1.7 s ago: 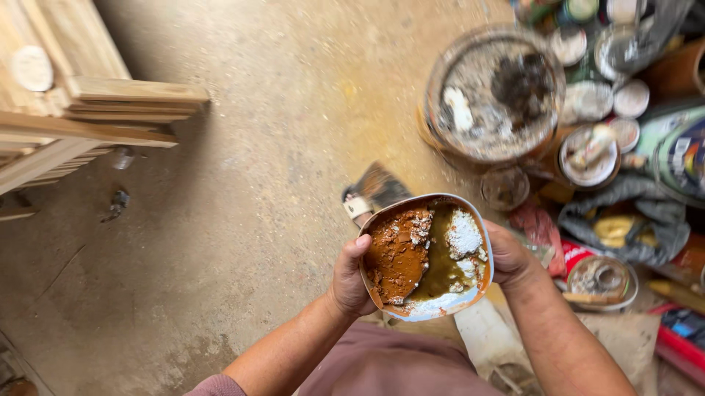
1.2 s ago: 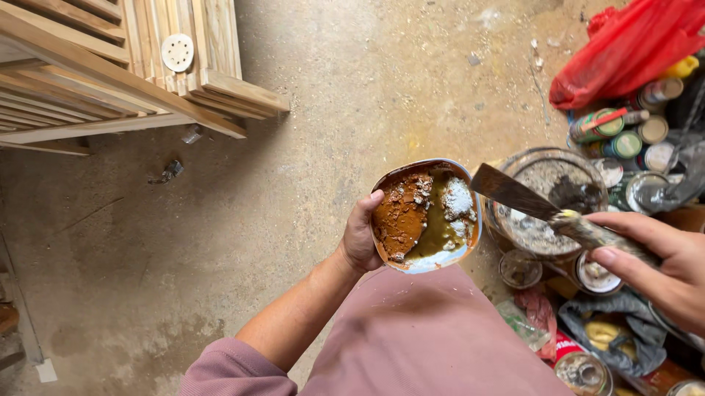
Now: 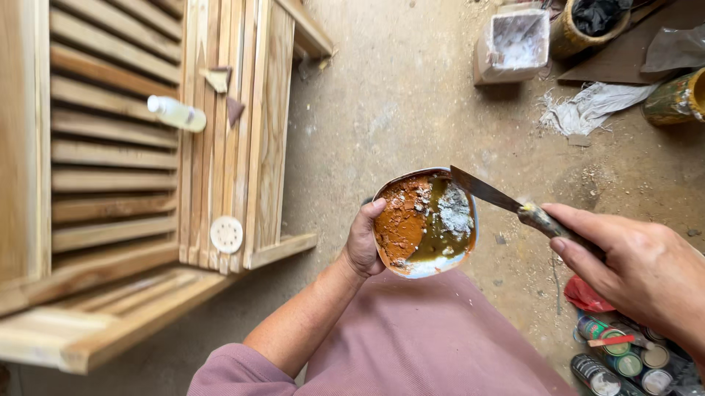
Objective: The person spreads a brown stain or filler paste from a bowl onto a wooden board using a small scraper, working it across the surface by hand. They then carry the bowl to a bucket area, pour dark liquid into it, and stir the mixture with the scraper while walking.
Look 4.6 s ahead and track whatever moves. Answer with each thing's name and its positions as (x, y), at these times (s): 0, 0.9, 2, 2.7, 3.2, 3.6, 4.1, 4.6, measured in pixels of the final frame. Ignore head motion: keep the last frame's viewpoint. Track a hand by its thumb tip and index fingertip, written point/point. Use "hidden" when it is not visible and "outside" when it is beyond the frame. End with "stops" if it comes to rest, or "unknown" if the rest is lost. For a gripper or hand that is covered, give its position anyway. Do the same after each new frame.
small bowl of brown paste: (424, 222) outside outside outside outside outside outside outside
small metal scraper: (524, 211) outside outside outside outside outside outside outside
left hand: (380, 198)/(413, 191) outside outside outside outside outside outside outside
right hand: (550, 244)/(547, 208) outside outside outside outside outside outside outside

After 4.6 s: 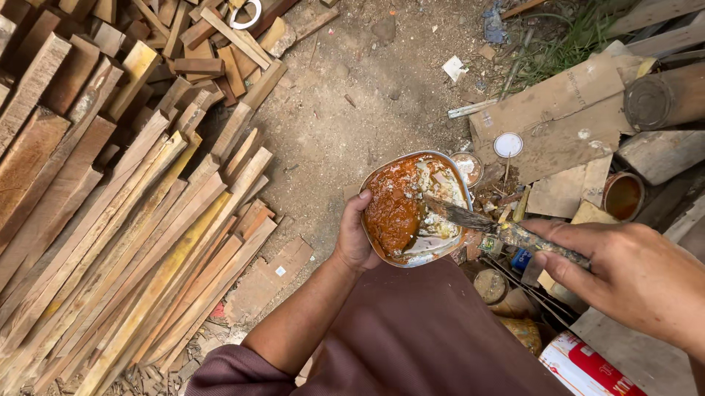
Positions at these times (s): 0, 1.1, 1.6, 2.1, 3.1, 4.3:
small bowl of brown paste: (416, 209) outside outside outside outside outside
small metal scraper: (502, 231) outside outside outside outside outside
left hand: (367, 191)/(401, 183) outside outside outside outside outside
right hand: (541, 257)/(529, 221) outside outside outside outside outside

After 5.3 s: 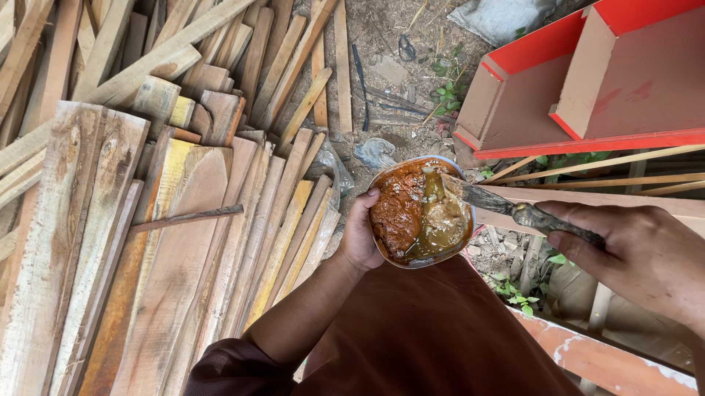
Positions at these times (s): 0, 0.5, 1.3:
small bowl of brown paste: (422, 211) (432, 143) (458, 33)
small metal scraper: (518, 211) (521, 138) (558, 14)
left hand: (374, 190)/(406, 183) (385, 122)/(414, 116) (412, 11)/(438, 13)
right hand: (554, 243)/(546, 215) (558, 147)/(543, 127) (602, 19)/(581, 9)

